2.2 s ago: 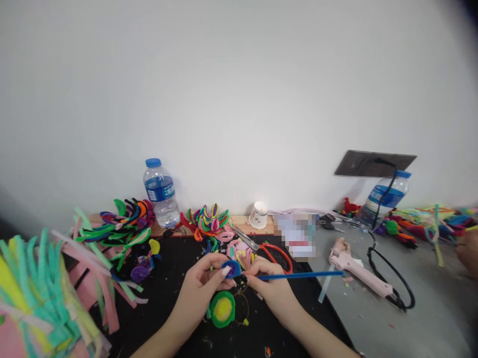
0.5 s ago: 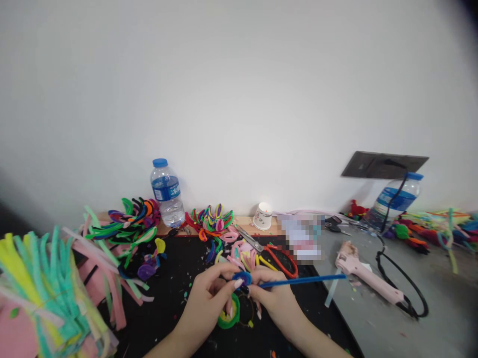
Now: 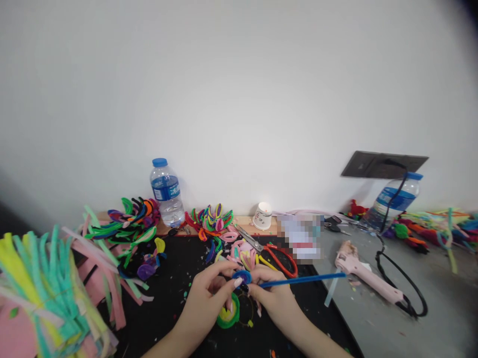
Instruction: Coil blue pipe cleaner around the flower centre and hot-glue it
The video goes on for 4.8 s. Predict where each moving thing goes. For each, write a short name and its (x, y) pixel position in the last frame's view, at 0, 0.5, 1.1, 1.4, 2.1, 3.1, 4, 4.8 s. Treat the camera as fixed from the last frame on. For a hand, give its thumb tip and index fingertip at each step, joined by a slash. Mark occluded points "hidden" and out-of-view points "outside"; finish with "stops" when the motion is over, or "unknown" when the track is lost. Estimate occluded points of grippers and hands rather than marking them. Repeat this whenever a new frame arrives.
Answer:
left hand: (239, 279)/(240, 272) (239, 281)/(237, 272) (236, 277)/(237, 273) (235, 277)/(236, 272) (232, 272)/(236, 267) (219, 260)/(221, 246) stops

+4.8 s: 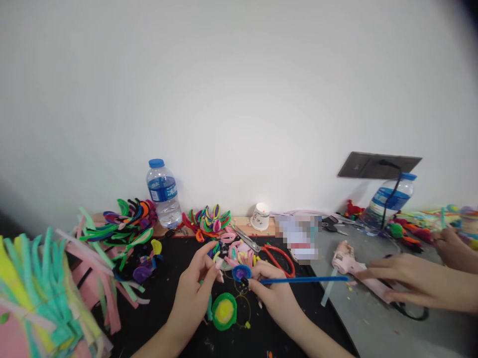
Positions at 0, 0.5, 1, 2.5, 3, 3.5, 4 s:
left hand: (216, 263)/(216, 244) (216, 262)/(213, 242) (217, 270)/(214, 243) (220, 264)/(219, 238) (219, 262)/(218, 244) (214, 256)/(221, 258) (225, 263)/(221, 270)

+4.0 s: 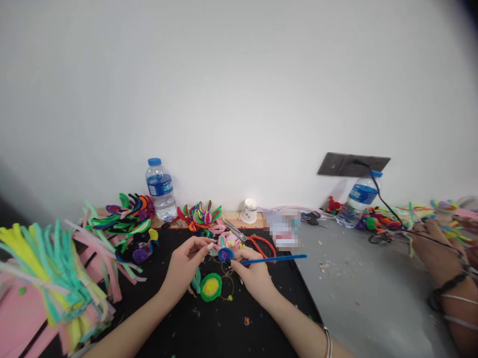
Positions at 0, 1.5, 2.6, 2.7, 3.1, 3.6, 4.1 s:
left hand: (211, 245)/(209, 251) (206, 240)/(206, 239) (212, 244)/(219, 237) (213, 246)/(223, 238) (215, 248)/(222, 258) (204, 238)/(205, 242) (199, 237)/(198, 238)

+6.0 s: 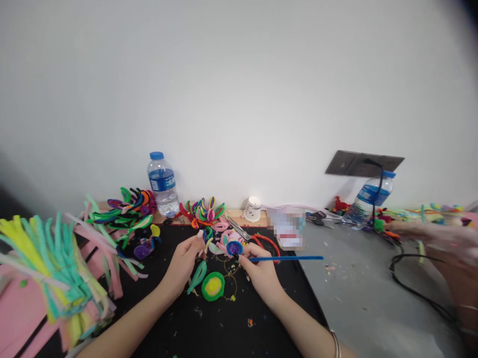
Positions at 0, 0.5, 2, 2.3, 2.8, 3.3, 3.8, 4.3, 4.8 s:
blue pipe cleaner coiled around a purple flower centre: (235, 249) (235, 248) (235, 249) (235, 249) (234, 249) (234, 249) (233, 251) (226, 261) (225, 264)
left hand: (204, 235)/(202, 254) (216, 246)/(217, 242) (218, 247)/(213, 249) (217, 246)/(207, 250) (211, 239)/(209, 236) (212, 250)/(213, 251) (211, 249)/(217, 251) (223, 263)/(229, 255) (224, 264)/(227, 256)
right hand: (239, 256)/(241, 264) (239, 256)/(240, 262) (238, 256)/(239, 262) (238, 255)/(239, 261) (238, 256)/(241, 261) (238, 256)/(242, 263) (237, 258)/(240, 264) (232, 268)/(234, 275) (231, 268)/(231, 277)

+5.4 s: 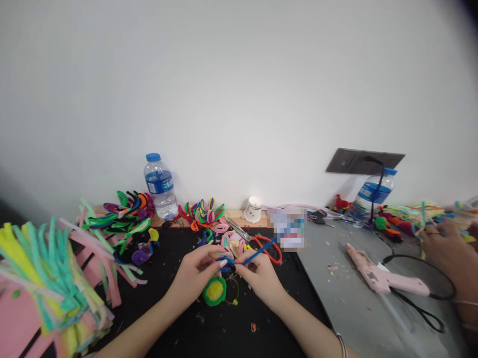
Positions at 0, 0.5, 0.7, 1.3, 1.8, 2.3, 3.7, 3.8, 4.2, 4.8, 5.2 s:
blue pipe cleaner coiled around a purple flower centre: (228, 264) (228, 266) (228, 267) (230, 271) (230, 274) (233, 285) (227, 267) stops
pink hot glue gun: (379, 276) (379, 276) (379, 276) (379, 276) (379, 276) (379, 276) (355, 253) (338, 255) (265, 259) stops
left hand: (224, 262)/(226, 254) (225, 264)/(228, 255) (226, 265)/(227, 258) (228, 268)/(227, 263) (228, 271)/(224, 271) (232, 278)/(225, 292) (227, 264)/(218, 264) stops
right hand: (235, 265)/(235, 269) (235, 264)/(239, 273) (239, 259)/(241, 276) (243, 258)/(247, 276) (245, 254)/(249, 274) (245, 251)/(251, 273) (357, 263)/(354, 256) unknown

